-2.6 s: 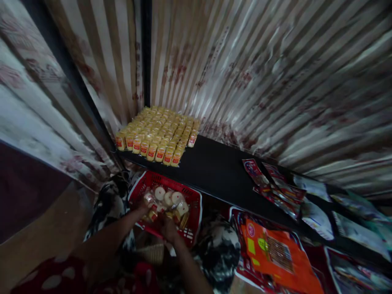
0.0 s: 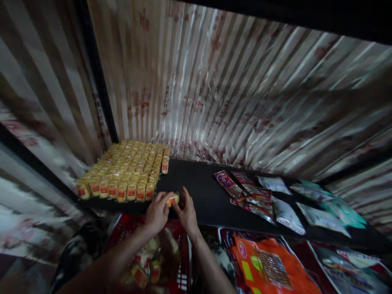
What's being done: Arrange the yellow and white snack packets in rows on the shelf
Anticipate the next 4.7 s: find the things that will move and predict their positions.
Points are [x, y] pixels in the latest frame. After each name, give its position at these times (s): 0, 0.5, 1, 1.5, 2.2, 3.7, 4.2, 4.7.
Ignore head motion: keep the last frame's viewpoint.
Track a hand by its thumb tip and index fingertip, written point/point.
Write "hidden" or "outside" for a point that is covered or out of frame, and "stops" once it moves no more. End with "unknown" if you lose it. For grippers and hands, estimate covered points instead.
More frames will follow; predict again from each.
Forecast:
yellow snack packet with red label: [173, 199] [171, 179] [166, 168] [165, 168] [164, 166] [163, 170] stops
yellow snack packet with red label: hidden hidden hidden hidden hidden [141, 266] [142, 255] [154, 236]
left hand: [165, 207]/[174, 194] [170, 190]/[176, 179] [169, 181]/[166, 174] [168, 180]/[165, 174] [167, 179]/[166, 173] unknown
right hand: [174, 202]/[181, 188] [173, 186]/[173, 181] [167, 173]/[167, 170] [167, 173]/[169, 169] [166, 172]/[168, 168] [139, 287]/[135, 280] unknown

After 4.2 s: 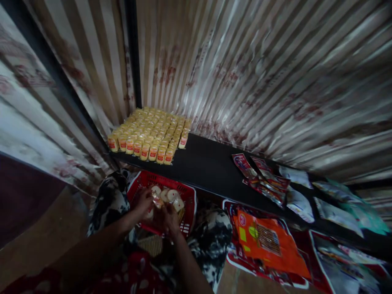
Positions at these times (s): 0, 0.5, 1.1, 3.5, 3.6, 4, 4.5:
yellow snack packet with red label: [158, 203] [171, 189] [187, 169] [181, 146] stops
left hand: [155, 198]/[155, 193] [168, 196]/[166, 190] [184, 180]/[180, 175] [157, 187]/[157, 188] unknown

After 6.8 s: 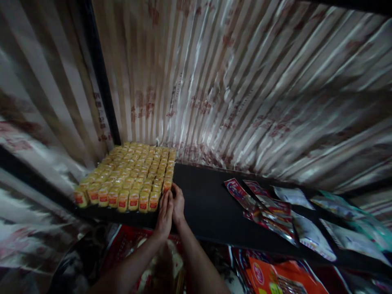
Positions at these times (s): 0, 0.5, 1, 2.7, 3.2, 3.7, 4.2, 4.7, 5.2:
yellow snack packet with red label: hidden hidden hidden [153, 270] [164, 253] [169, 239] [170, 222] [169, 195] [166, 191]
left hand: [169, 203]/[168, 192] [170, 201]/[168, 191] [171, 200]/[168, 192] [149, 277]/[154, 268] [161, 249]/[164, 237] [166, 239]/[164, 229] [169, 230]/[164, 228] [167, 227]/[171, 219] [166, 218]/[169, 201]
right hand: [170, 192]/[171, 184] [173, 187]/[172, 184] [176, 177]/[171, 173] [158, 279]/[160, 265] [165, 267]/[164, 256] [178, 252]/[179, 241] [174, 228]/[178, 218] [172, 196]/[175, 187] [169, 194]/[171, 191]

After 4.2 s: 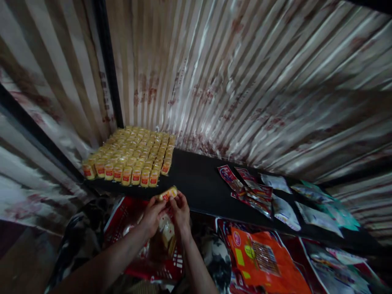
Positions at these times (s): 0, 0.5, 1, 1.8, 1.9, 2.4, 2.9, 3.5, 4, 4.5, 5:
yellow snack packet with red label: [168, 194] [168, 173] [165, 170] stops
yellow snack packet with red label: hidden hidden hidden hidden hidden hidden hidden hidden hidden [158, 232] [166, 209]
left hand: [167, 200]/[163, 198] [165, 198]/[169, 193] [165, 192]/[168, 178] [164, 191]/[167, 178] [164, 191]/[166, 178] [165, 189]/[167, 178] [164, 192]/[170, 181] unknown
right hand: [172, 197]/[175, 191] [171, 174]/[174, 168] [168, 173]/[170, 170] [171, 168]/[170, 165] [173, 166]/[170, 163] [177, 159]/[173, 156] [185, 196]/[179, 192] unknown

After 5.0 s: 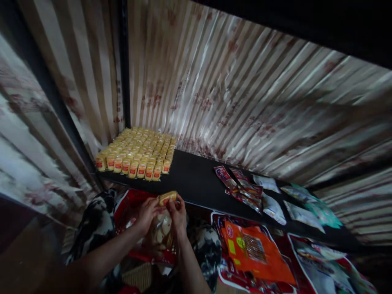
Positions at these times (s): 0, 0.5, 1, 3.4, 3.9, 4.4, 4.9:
yellow snack packet with red label: [168, 198] [173, 184] [166, 173] stops
yellow snack packet with red label: hidden hidden hidden [167, 222] [164, 216] [164, 203] [171, 197]
left hand: [161, 199]/[159, 202] [168, 190]/[165, 192] [164, 188]/[166, 182] [163, 222]/[165, 223] [159, 217]/[159, 216] [157, 209]/[159, 204] [161, 206]/[163, 197]
right hand: [171, 199]/[175, 194] [172, 186]/[173, 183] [168, 172]/[169, 168] [166, 227]/[166, 217] [167, 217]/[168, 209] [173, 201]/[171, 200] [175, 195]/[177, 191]

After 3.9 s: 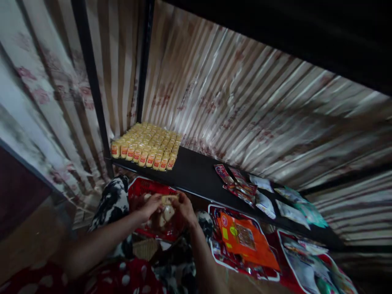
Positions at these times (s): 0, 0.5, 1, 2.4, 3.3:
yellow snack packet with red label: [170, 198] [171, 188] [176, 183] [172, 164] [171, 165]
left hand: [165, 199]/[165, 199] [165, 192]/[166, 189] [168, 190]/[170, 183] [166, 179]/[172, 174] [165, 181]/[171, 174]
right hand: [173, 199]/[174, 194] [179, 186]/[177, 186] [181, 182]/[182, 179] [174, 167]/[176, 164] [174, 166]/[174, 167]

